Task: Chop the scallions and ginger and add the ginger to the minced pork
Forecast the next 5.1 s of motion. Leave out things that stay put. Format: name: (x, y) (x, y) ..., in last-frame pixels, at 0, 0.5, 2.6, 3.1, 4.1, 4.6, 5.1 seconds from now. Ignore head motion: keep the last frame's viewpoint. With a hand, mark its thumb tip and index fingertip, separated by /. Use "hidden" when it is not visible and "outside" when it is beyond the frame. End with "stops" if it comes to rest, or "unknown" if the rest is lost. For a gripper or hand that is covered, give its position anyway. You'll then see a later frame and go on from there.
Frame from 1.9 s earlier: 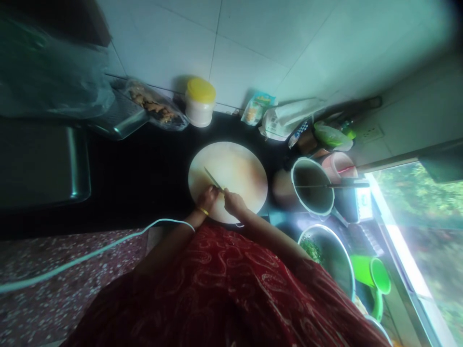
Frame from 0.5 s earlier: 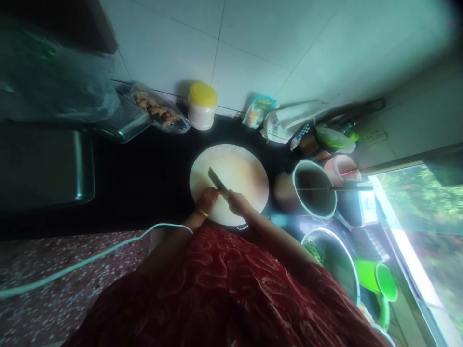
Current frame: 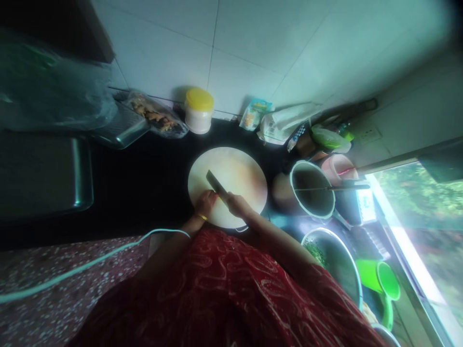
steel cleaver with dark handle: (219, 188) hidden (221, 191) (222, 193) (231, 200) (230, 207) (237, 207)
yellow ginger pieces: (217, 195) (217, 195) (215, 195) (215, 196) (222, 194) (232, 195) (227, 195)
left hand: (216, 196)/(216, 198) (215, 196)/(216, 198) (215, 195)/(215, 198) (215, 195)/(214, 199) (209, 190)/(213, 191) (231, 199)/(233, 198) (219, 190)/(222, 191)

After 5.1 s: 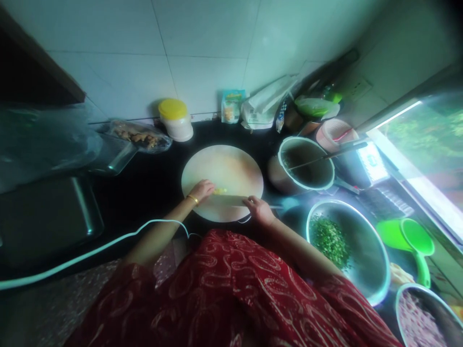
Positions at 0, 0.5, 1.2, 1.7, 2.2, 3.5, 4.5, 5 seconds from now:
steel cleaver with dark handle: (233, 200) (230, 191) (229, 188) (228, 189) (225, 190) (221, 187) (217, 187) (215, 190)
left hand: (213, 189)/(216, 189) (209, 186)/(210, 183) (222, 195)/(227, 193) (224, 194)/(226, 192) (222, 192)/(223, 192) (219, 195)/(222, 192) (220, 194)/(220, 194) (219, 196)/(220, 196)
right hand: (248, 205)/(242, 201) (241, 203)/(240, 205) (240, 199)/(239, 201) (240, 198)/(240, 199) (237, 197)/(235, 197) (233, 195)/(231, 195) (230, 196)/(227, 194) (230, 198)/(227, 198)

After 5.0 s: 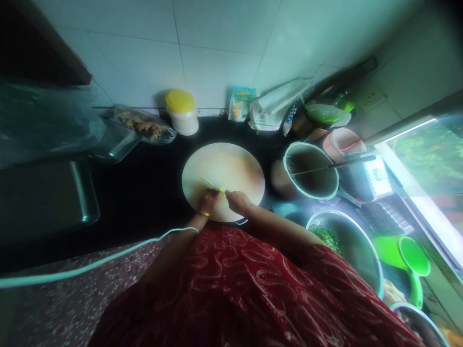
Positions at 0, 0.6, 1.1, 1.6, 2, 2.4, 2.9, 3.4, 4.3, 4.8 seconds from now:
steel cleaver with dark handle: (215, 188) (216, 186) (216, 187) (215, 190) (213, 189) (212, 190) (212, 190) (210, 192) (208, 195) (213, 194)
left hand: (218, 195)/(219, 195) (218, 194)/(218, 195) (212, 195)/(214, 194) (216, 196)/(216, 197) (216, 197)/(216, 197) (215, 197)/(216, 198) (213, 197)/(214, 200) (213, 199)/(214, 200) (212, 202)/(212, 204) (204, 200)/(205, 200)
right hand: (230, 198)/(227, 197) (227, 196)/(226, 195) (227, 196)/(227, 196) (226, 198)/(226, 198) (225, 199)/(224, 198) (224, 200)/(223, 199) (224, 201)/(223, 200) (223, 201)/(222, 201) (221, 205)/(221, 204) (225, 203)/(225, 202)

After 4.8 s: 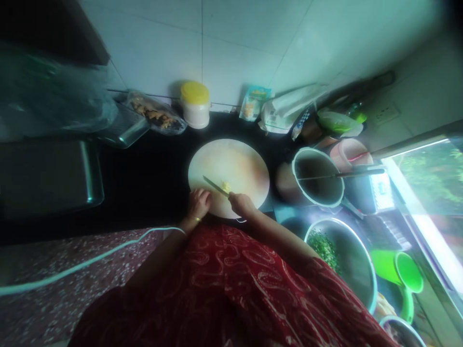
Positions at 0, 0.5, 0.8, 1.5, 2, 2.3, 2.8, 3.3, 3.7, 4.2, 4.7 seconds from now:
steel cleaver with dark handle: (219, 189) (239, 180) (240, 185) (222, 184) (220, 185) (220, 182) (218, 185) (219, 188) (221, 187) (235, 192) (233, 184)
left hand: (209, 194)/(210, 194) (220, 193)/(226, 185) (227, 191)/(228, 190) (223, 194)/(225, 191) (221, 193)/(223, 192) (221, 192)/(222, 191) (216, 191)/(218, 192) (202, 182)/(202, 180) (206, 171)/(208, 170) (206, 172)/(210, 170) (204, 167)/(207, 166)
right hand: (231, 199)/(230, 198) (246, 191)/(244, 195) (244, 195)/(244, 198) (233, 197)/(231, 196) (230, 197)/(229, 195) (230, 195)/(228, 193) (229, 198)/(228, 196) (230, 198)/(230, 198) (231, 193)/(229, 192) (258, 204)/(258, 204) (261, 196)/(257, 195)

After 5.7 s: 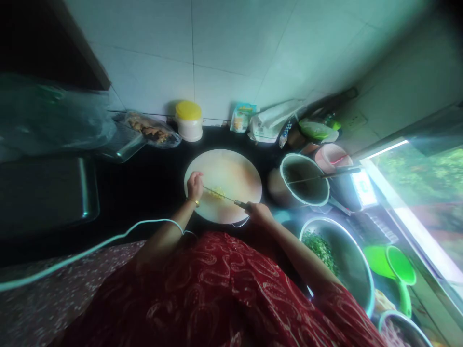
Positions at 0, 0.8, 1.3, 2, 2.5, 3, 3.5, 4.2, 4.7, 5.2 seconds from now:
right hand: (245, 211)/(246, 209) (253, 204)/(249, 203) (255, 203)/(250, 202) (242, 217)/(242, 214) (242, 213)/(242, 213) (247, 207)/(244, 206) (249, 204)/(245, 203) (244, 210)/(244, 208) (237, 221)/(237, 218) (245, 211)/(242, 211)

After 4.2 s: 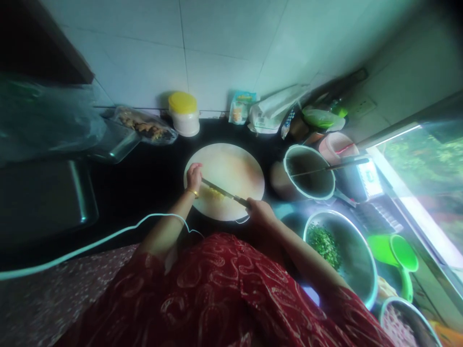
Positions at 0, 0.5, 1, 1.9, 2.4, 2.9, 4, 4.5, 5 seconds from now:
left hand: (199, 169)/(202, 168) (197, 174)/(200, 173) (199, 171)/(203, 170) (196, 178)/(200, 177) (194, 183)/(198, 181) (191, 176)/(194, 173) stops
right hand: (247, 209)/(246, 206) (240, 220)/(240, 217) (247, 209)/(245, 209) (248, 214)/(245, 212) (251, 212)/(248, 212) (249, 201)/(244, 200) (248, 201)/(245, 201) (245, 208)/(242, 207) (248, 205)/(245, 204)

